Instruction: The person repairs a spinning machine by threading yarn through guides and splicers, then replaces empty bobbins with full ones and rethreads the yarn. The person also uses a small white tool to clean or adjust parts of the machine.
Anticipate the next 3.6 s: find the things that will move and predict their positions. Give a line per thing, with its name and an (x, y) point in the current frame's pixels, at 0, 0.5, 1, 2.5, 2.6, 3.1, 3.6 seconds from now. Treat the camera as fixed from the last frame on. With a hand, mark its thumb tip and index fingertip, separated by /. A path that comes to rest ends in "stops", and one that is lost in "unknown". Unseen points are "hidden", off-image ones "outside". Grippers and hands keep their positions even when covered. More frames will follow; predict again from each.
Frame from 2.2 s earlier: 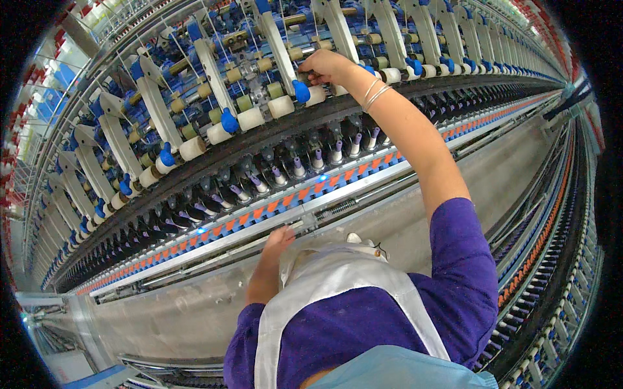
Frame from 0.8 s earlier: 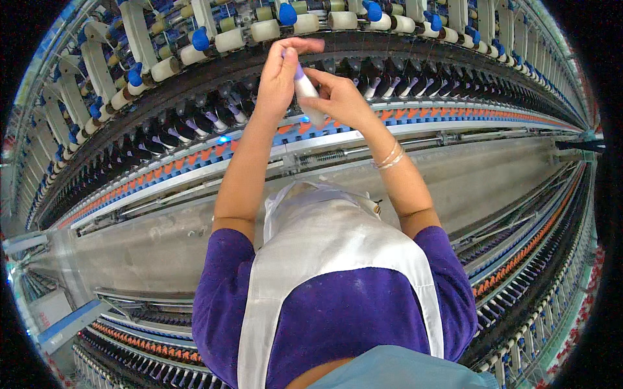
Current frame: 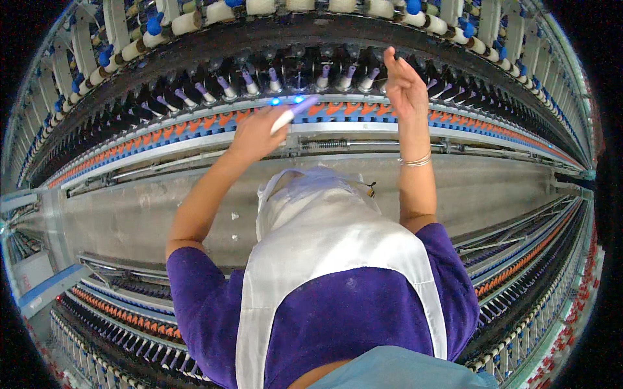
purple bobbin with white yarn: (288, 116) (167, 187) (199, 154) (292, 78) stops
left hand: (287, 130)/(287, 106) (189, 181)/(182, 173) (177, 133)/(183, 135) (295, 105)/(300, 111) (302, 115)/(296, 122) (312, 22)/(312, 22) (318, 112)/(316, 110)
right hand: (403, 59)/(394, 52) (313, 113)/(317, 112) (309, 95)/(307, 91) outside (341, 48)/(339, 45) outside outside

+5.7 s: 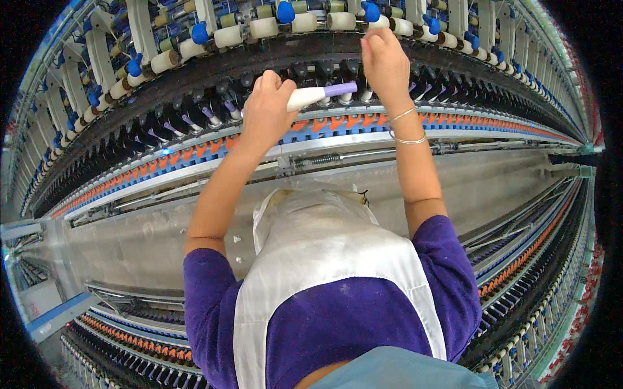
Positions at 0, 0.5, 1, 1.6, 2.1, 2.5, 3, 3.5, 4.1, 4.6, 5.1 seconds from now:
purple bobbin with white yarn: (310, 96) (300, 108) (309, 125) (215, 172) (209, 188) (207, 184) (215, 186) (210, 196) (213, 156) (305, 77) (298, 102)
left hand: (301, 107)/(292, 87) (321, 123)/(309, 96) (304, 139)/(299, 115) (230, 173)/(227, 158) (194, 174)/(197, 176) (196, 169)/(199, 170) (202, 169)/(204, 171) (198, 178)/(201, 179) (202, 142)/(207, 137) (312, 68)/(306, 54) (311, 122)/(302, 107)
right hand: (360, 45)/(362, 44) (315, 98)/(310, 96) (341, 79)/(344, 78) (328, 119)/(330, 121) (309, 118)/(312, 118) (307, 110)/(309, 107) (299, 106)/(305, 110) (317, 137)/(324, 138) (328, 99)/(335, 107) (374, 135)/(373, 138) (420, 32)/(399, 32)

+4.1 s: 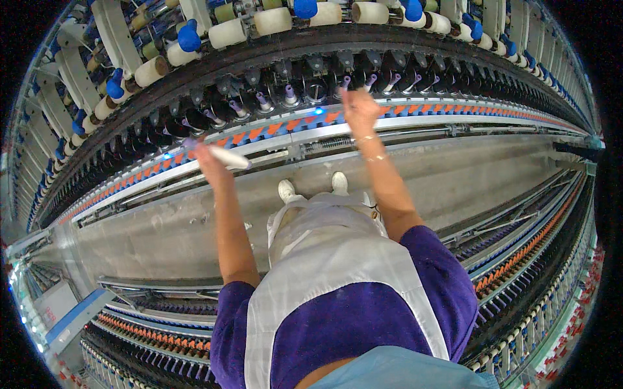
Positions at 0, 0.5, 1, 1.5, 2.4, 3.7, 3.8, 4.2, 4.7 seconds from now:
purple bobbin with white yarn: (220, 155) (317, 67) (309, 90) (309, 90) hidden hidden hidden hidden hidden
purple bobbin with white yarn: (264, 101) (264, 101) (264, 101) (264, 101) hidden (263, 77) (269, 83) (279, 115) (268, 146)
left hand: (207, 145)/(211, 137) (327, 60)/(320, 44) (325, 115)/(315, 99) (315, 126)/(314, 127) (315, 112)/(320, 111) (187, 96)/(211, 51) (233, 111)/(254, 81) (277, 138)/(255, 111) (264, 168)/(267, 131)
right hand: (345, 93)/(353, 102) (396, 136)/(394, 139) (482, 56)/(455, 49) (376, 59)/(373, 58) outside (254, 90)/(250, 68) (262, 85)/(264, 80) (321, 54)/(327, 54) (273, 148)/(269, 138)

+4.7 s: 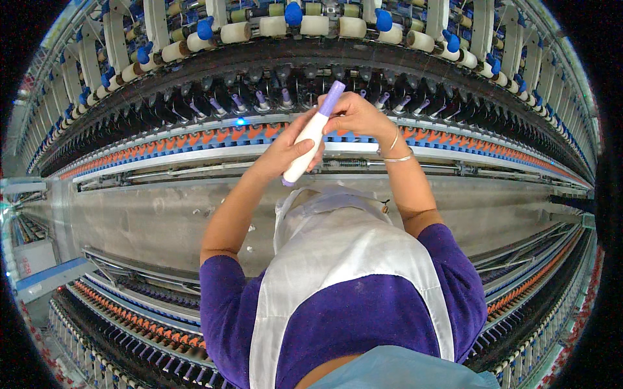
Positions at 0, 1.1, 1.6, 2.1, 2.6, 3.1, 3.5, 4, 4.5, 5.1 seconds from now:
purple bobbin with white yarn: (311, 135) (194, 175) (208, 156) (312, 73) (316, 88) (318, 101) (318, 101) hidden hidden hidden
left hand: (316, 144)/(319, 117) (185, 157)/(188, 159) (189, 138)/(194, 141) (316, 67)/(319, 58) (313, 94)/(308, 78) (306, 130)/(312, 132) (317, 141)/(319, 145) (323, 70)/(330, 75) (291, 137)/(292, 134) (294, 77)/(301, 77)
right hand: (325, 130)/(322, 122) (310, 127)/(310, 124) (320, 116)/(318, 111) (396, 144)/(400, 145) (444, 103)/(426, 98) outside (327, 131)/(330, 131) (332, 12)/(337, 15) (231, 153)/(197, 134) (285, 160)/(259, 154)

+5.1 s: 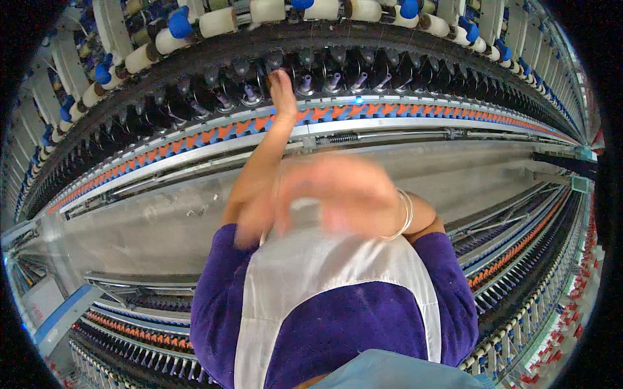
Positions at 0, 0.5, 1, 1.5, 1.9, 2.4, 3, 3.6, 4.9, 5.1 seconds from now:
purple bobbin with white yarn: hidden (323, 63) (298, 109) (189, 169) (166, 196) (247, 129) (277, 53) hidden (206, 110) (206, 110)
left hand: (285, 64)/(290, 62) (252, 70)/(279, 43) (297, 123)/(285, 98) (201, 166)/(202, 148) (156, 179)/(161, 180) (250, 114)/(254, 104) (284, 54)/(273, 36) (285, 95)/(273, 76) (291, 113)/(295, 119) (268, 128)/(270, 127)
right hand: (329, 199)/(293, 193) (309, 74)/(315, 38) (345, 43)/(355, 47) (304, 118)/(306, 119) (287, 117)/(285, 117) (375, 83)/(377, 82) (386, 114)/(383, 121) (485, 77)/(464, 74) outside outside

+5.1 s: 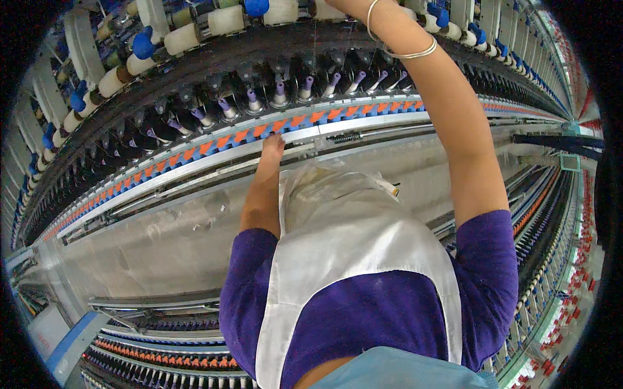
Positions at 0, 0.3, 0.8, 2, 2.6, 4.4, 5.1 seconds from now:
purple bobbin with white yarn: (280, 93) (280, 93) (263, 69) (252, 181) (265, 144) (269, 163) (314, 118)
left hand: (280, 132)/(281, 131) (277, 130)/(276, 128) (275, 60)/(266, 59) (261, 177)/(258, 182) (273, 145)/(269, 137) (251, 117)/(273, 116) (294, 118)/(336, 127)
right hand: outside outside outside (275, 112)/(281, 108) (289, 111)/(294, 114) (306, 161)/(306, 158) (323, 101)/(324, 106)

